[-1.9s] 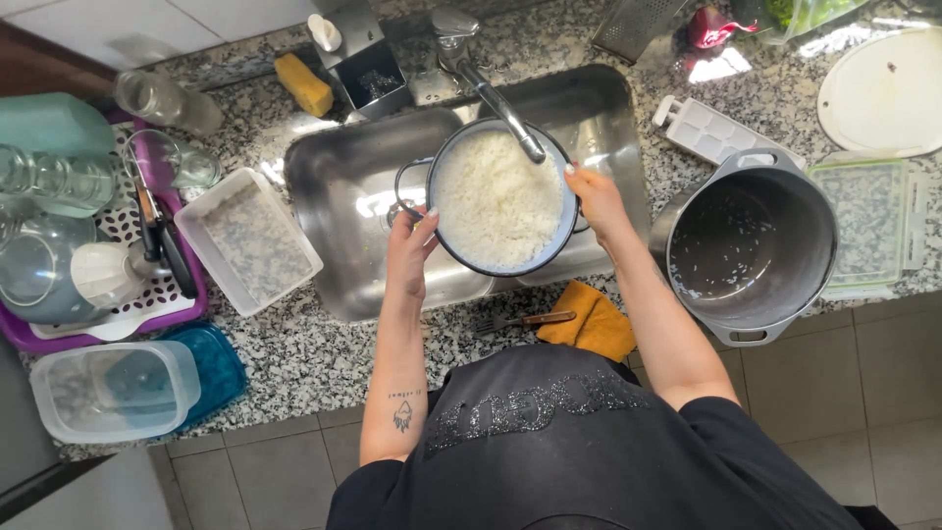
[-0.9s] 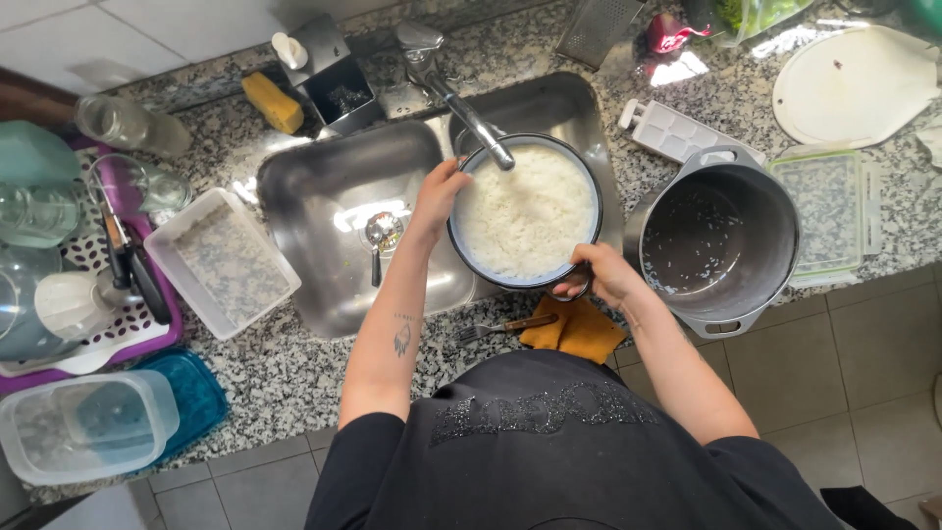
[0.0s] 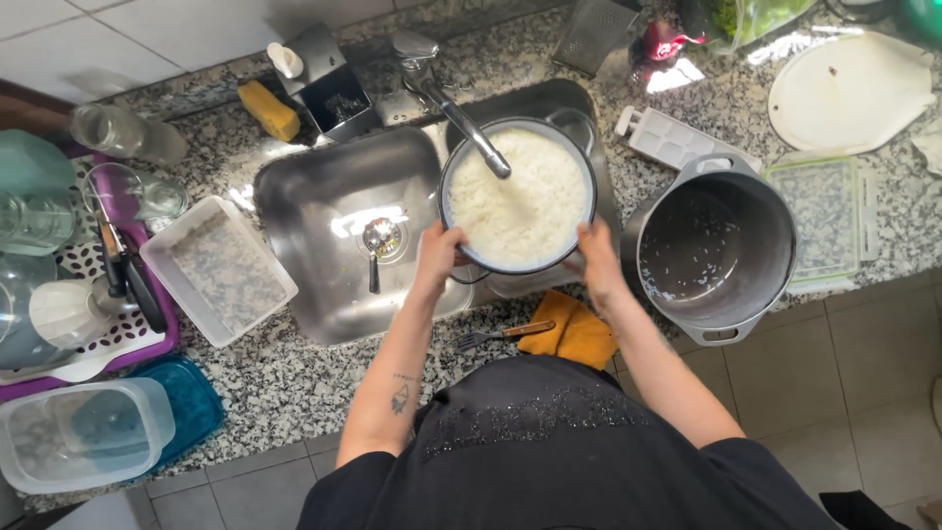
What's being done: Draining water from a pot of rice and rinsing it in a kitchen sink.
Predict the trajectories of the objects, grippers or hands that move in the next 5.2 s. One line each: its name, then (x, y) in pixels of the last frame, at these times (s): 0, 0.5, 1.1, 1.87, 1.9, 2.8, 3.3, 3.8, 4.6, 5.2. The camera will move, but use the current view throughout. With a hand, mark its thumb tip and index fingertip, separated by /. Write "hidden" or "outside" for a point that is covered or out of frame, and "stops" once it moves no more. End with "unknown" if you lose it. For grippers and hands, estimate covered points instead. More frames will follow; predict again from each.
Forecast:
blue enamel colander of rice: (518, 196) (494, 223) (523, 206) (544, 210) (539, 212) (490, 238) (532, 233) (502, 231) (496, 226) (513, 211)
left hand: (465, 240)/(464, 226) (427, 217)/(429, 220) (460, 168)/(442, 159) (490, 148)/(475, 133) (484, 148)/(468, 134) (401, 212)/(389, 198) (448, 201)/(441, 189) (415, 190)/(404, 181) (448, 263)/(449, 280) (501, 270)/(511, 282)
right hand: (581, 224)/(591, 213) (552, 215)/(553, 192) (584, 237)/(588, 223) (582, 260)/(599, 251) (580, 259)/(598, 250) (552, 259)/(557, 243) (589, 262)/(613, 244) (559, 254)/(569, 235) (533, 176)/(514, 159) (545, 266)/(554, 270)

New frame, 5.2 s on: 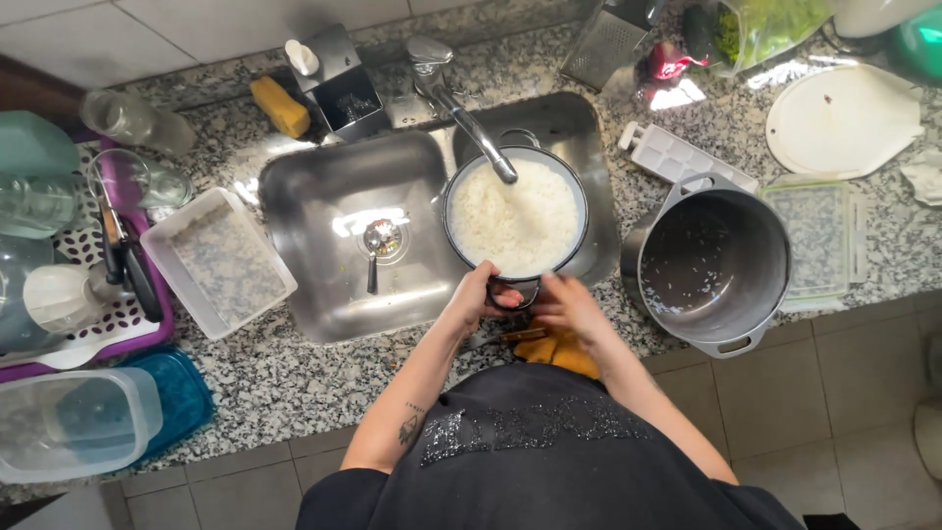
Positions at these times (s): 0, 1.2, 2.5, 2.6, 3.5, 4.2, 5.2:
blue enamel colander of rice: (515, 215) (487, 218) (538, 222) (537, 221) (478, 230) (535, 217) (455, 220)
left hand: (501, 272)/(510, 286) (421, 203)/(420, 187) (476, 166)/(475, 157) (484, 158)/(477, 149) (405, 206)/(396, 201) (467, 176)/(461, 171) (371, 230)/(365, 219)
right hand: (545, 270)/(553, 275) (546, 191)/(541, 217) (582, 258)/(594, 246) (587, 258)/(596, 248) (549, 235)/(541, 243) (599, 235)/(596, 224) (520, 189)/(513, 202)

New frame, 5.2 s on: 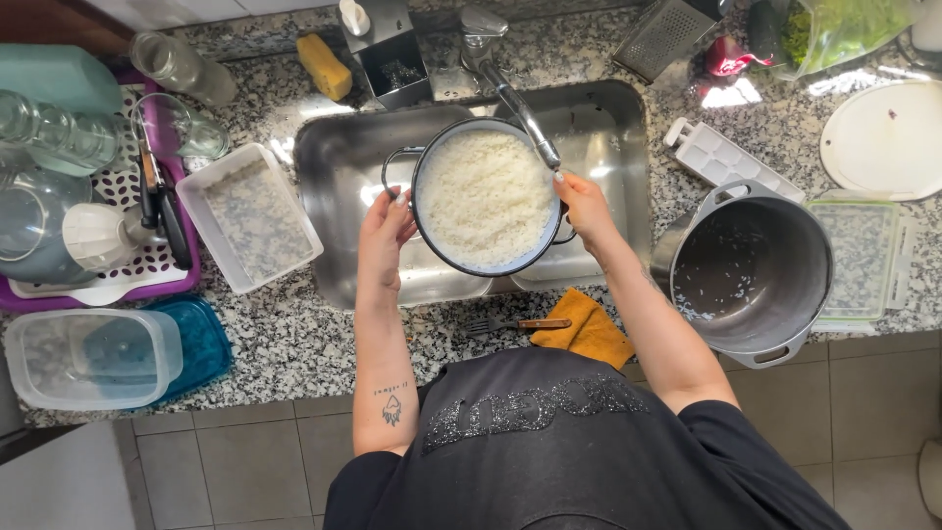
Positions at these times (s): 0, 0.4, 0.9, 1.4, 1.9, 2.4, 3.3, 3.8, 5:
blue enamel colander of rice: (487, 197) (526, 219) (533, 231) (521, 225) (599, 205) (520, 219) (531, 192) (516, 216) (566, 193)
left hand: (404, 198)/(397, 186) (448, 206)/(442, 198) (454, 204)/(446, 199) (445, 202)/(437, 195) (545, 141)/(540, 135) (447, 172)/(447, 168) (459, 161)/(451, 159) (451, 202)/(447, 215) (558, 259)/(520, 248)
right hand: (556, 173)/(547, 186) (596, 205)/(588, 209) (605, 230)/(596, 230) (595, 232)/(586, 230) (652, 253)/(668, 238) (587, 251)/(586, 240) (589, 208)/(597, 197) (558, 177)/(558, 169) (586, 260)/(593, 258)

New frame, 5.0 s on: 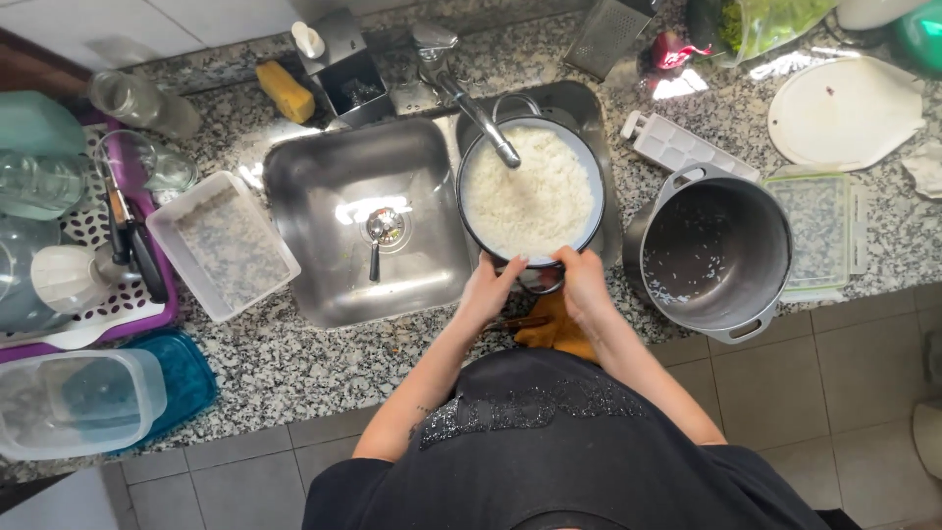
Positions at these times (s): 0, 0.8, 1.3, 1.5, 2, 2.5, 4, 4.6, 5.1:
blue enamel colander of rice: (530, 191) (451, 196) (486, 219) (492, 228) (501, 229) (551, 222) (498, 196) (485, 207) (512, 213)
left hand: (527, 255)/(492, 249) (359, 198)/(362, 189) (393, 214)/(397, 207) (400, 220)/(404, 214) (416, 215)/(420, 208) (485, 172)/(483, 171) (412, 184)/(406, 175) (396, 199)/(393, 192) (426, 196)/(420, 194)
right hand: (557, 254)/(564, 252) (516, 178)/(514, 184) (549, 193)/(546, 209) (555, 203)/(552, 218) (572, 209)/(570, 217) (610, 248)/(620, 236) (563, 186)/(556, 184) (553, 191)/(547, 189) (577, 203)/(574, 198)

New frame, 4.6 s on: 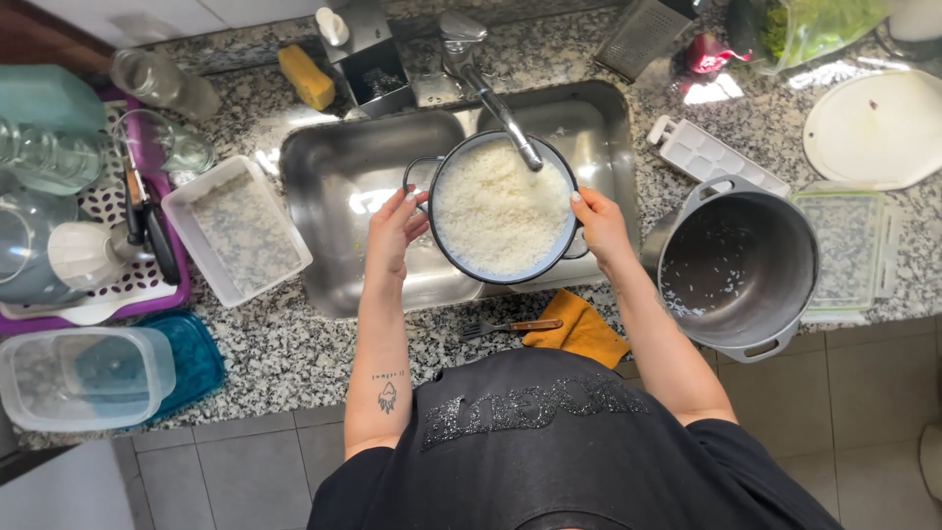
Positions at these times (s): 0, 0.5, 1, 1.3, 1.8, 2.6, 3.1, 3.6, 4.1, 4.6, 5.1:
blue enamel colander of rice: (503, 208) (531, 215) (495, 221) (543, 211) (560, 186) (521, 188) (484, 195) (481, 188) (500, 197) (520, 210) (547, 197)
left hand: (414, 195)/(411, 186) (445, 194)/(438, 190) (406, 209)/(403, 202) (478, 171)/(464, 165) (503, 133)/(489, 123) (439, 172)/(426, 162) (398, 200)/(385, 189) (398, 204)/(385, 195) (413, 206)/(403, 195) (437, 207)/(424, 196) (496, 162)/(478, 129)
right hand: (575, 195)/(569, 192) (599, 209)/(595, 203) (568, 211)/(563, 205) (601, 233)/(612, 218) (614, 228)/(632, 212) (589, 181)/(586, 174) (549, 175)/(545, 167) (546, 163)/(541, 151) (561, 171)/(557, 166) (586, 196)/(587, 185) (596, 243)/(599, 227)

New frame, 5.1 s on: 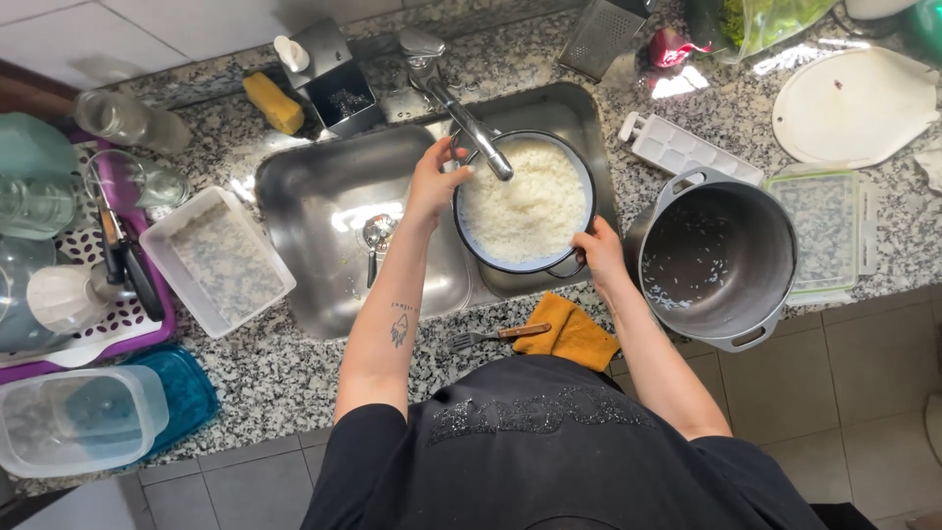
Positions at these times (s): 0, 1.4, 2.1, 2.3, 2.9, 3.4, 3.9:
blue enamel colander of rice: (524, 202) (500, 229) (539, 228) (512, 237) (386, 245) (396, 243) (405, 245)
chrome faucet lever: (421, 43) (418, 45) (426, 52) (428, 54) (434, 59) stops
left hand: (470, 172)/(449, 140) (439, 87)/(435, 43) (369, 242)/(371, 235) (395, 269)/(395, 269) (369, 312)/(340, 278) (374, 303)/(343, 270) (381, 310)/(351, 278)
right hand: (577, 244)/(579, 227) (550, 278)/(564, 267) (583, 288)/(591, 268) (559, 294)/(561, 273) (521, 226)/(516, 214) (523, 195)/(525, 198) (533, 200)/(529, 200)

